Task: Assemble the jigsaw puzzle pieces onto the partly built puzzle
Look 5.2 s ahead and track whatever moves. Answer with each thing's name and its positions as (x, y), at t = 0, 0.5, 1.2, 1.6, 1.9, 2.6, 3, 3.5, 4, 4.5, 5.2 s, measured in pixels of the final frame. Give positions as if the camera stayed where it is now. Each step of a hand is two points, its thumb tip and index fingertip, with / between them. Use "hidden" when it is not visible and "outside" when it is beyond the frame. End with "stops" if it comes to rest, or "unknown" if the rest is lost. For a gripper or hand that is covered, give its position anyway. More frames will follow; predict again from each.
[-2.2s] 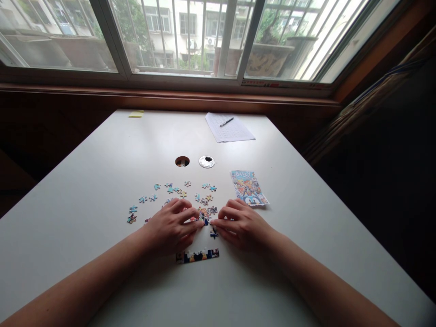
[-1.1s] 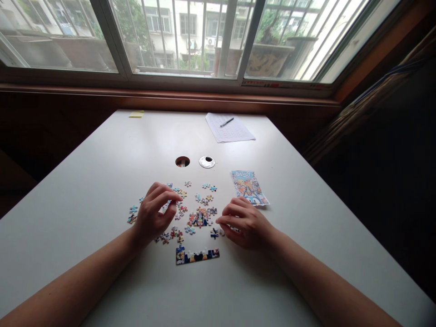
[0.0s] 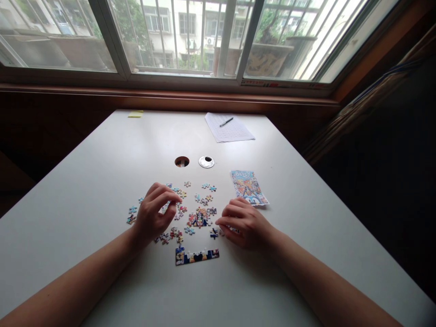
right hand: (222, 226)/(218, 226) (222, 227)/(218, 227) (221, 228)/(217, 228) (221, 228)/(217, 227) (220, 229)/(217, 228) (220, 228)/(217, 228) (221, 228)/(218, 228) (221, 228)/(218, 228) (221, 228)/(218, 228) (221, 227)/(217, 228) (215, 237)/(213, 230)

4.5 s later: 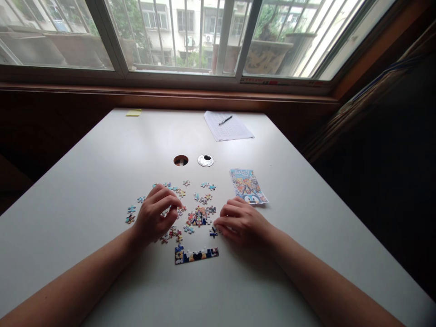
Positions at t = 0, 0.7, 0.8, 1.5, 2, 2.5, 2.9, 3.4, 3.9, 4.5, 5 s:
left hand: (176, 205)/(181, 210) (177, 207)/(182, 211) (177, 207)/(183, 211) (189, 225)/(204, 222) (192, 229)/(205, 225) (192, 230)/(206, 225) (190, 229)/(206, 224) (187, 224)/(198, 224) (191, 226)/(203, 226) (192, 230)/(208, 227) (193, 230)/(208, 227)
right hand: (220, 226)/(217, 227) (215, 236)/(212, 229) (214, 235)/(212, 228) (211, 233)/(209, 226) (211, 229)/(208, 223) (212, 232)/(207, 227) (213, 231)/(207, 227) (214, 232)/(209, 230) (220, 222)/(212, 219) (219, 229)/(212, 227) (216, 232)/(214, 231)

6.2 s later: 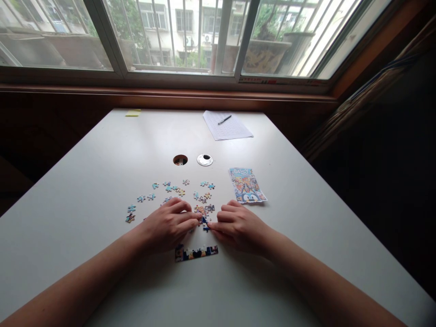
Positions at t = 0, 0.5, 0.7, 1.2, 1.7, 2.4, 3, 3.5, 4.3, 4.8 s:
left hand: (191, 227)/(200, 225) (192, 227)/(206, 225) (192, 228)/(207, 225) (193, 229)/(207, 224) (194, 227)/(205, 225) (171, 199)/(175, 207) (170, 200)/(172, 209) stops
right hand: (214, 230)/(214, 230) (214, 229)/(214, 230) (214, 230)/(213, 230) (215, 230)/(215, 230) (218, 229)/(212, 226) (231, 200)/(225, 199) (233, 199)/(227, 197) (233, 198)/(227, 197) (232, 199)/(223, 196) (234, 213)/(226, 209)

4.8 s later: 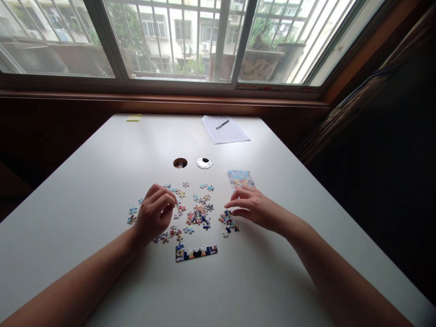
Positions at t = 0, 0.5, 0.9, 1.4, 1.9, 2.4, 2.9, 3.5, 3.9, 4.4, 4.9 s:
navy and white puzzle piece: (228, 213) (229, 212) (228, 212) (225, 210) (218, 206) stops
left hand: (171, 202)/(173, 211) (172, 202)/(173, 211) (172, 202)/(172, 212) (174, 203)/(174, 212) (175, 204)/(175, 213) (175, 204)/(175, 214) (175, 204)/(175, 214) (175, 203)/(174, 213) (175, 203)/(175, 214) (180, 210)/(188, 216) (189, 223)/(203, 222)
right hand: (232, 214)/(225, 210) (231, 212)/(228, 211) (232, 213)/(228, 210) (227, 212)/(225, 210) (220, 209)/(219, 207) (219, 209)/(219, 207) (218, 210)/(218, 208) (229, 201)/(225, 202) (233, 211)/(230, 213) stops

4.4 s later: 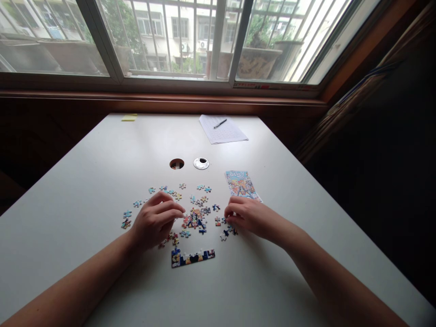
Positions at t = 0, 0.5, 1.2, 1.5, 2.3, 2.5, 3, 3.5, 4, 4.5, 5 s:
blue and white patterned puzzle piece: (225, 221) (226, 220) (226, 218) (226, 219) (225, 220) (225, 219) (203, 226) (203, 223) (204, 225) (204, 224) (210, 225)
left hand: (176, 213)/(185, 219) (186, 226)/(200, 224) (186, 226)/(201, 224) (188, 227)/(200, 224) (187, 226)/(202, 223) (187, 226)/(202, 223) (187, 227)/(203, 222) (185, 231)/(204, 228) stops
right hand: (229, 218)/(227, 220) (229, 216)/(228, 218) (230, 219)/(225, 217) (230, 218)/(225, 219) (230, 219)/(227, 220) (229, 217)/(226, 219) (209, 226)/(207, 228) (208, 226)/(206, 227) (211, 230)/(206, 228) (211, 230)/(208, 227) (220, 224)/(214, 224)

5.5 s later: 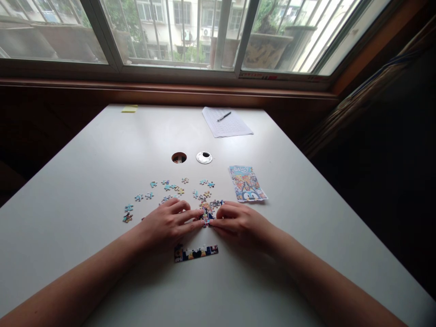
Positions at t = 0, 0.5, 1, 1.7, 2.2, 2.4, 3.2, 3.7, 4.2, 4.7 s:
left hand: (188, 224)/(205, 222) (190, 226)/(207, 223) (189, 224)/(208, 223) (184, 217)/(199, 216) (184, 218)/(199, 217) (185, 219)/(198, 218) (185, 220)/(198, 219) (185, 221)/(198, 220) (191, 225)/(207, 217) (192, 226)/(207, 219)

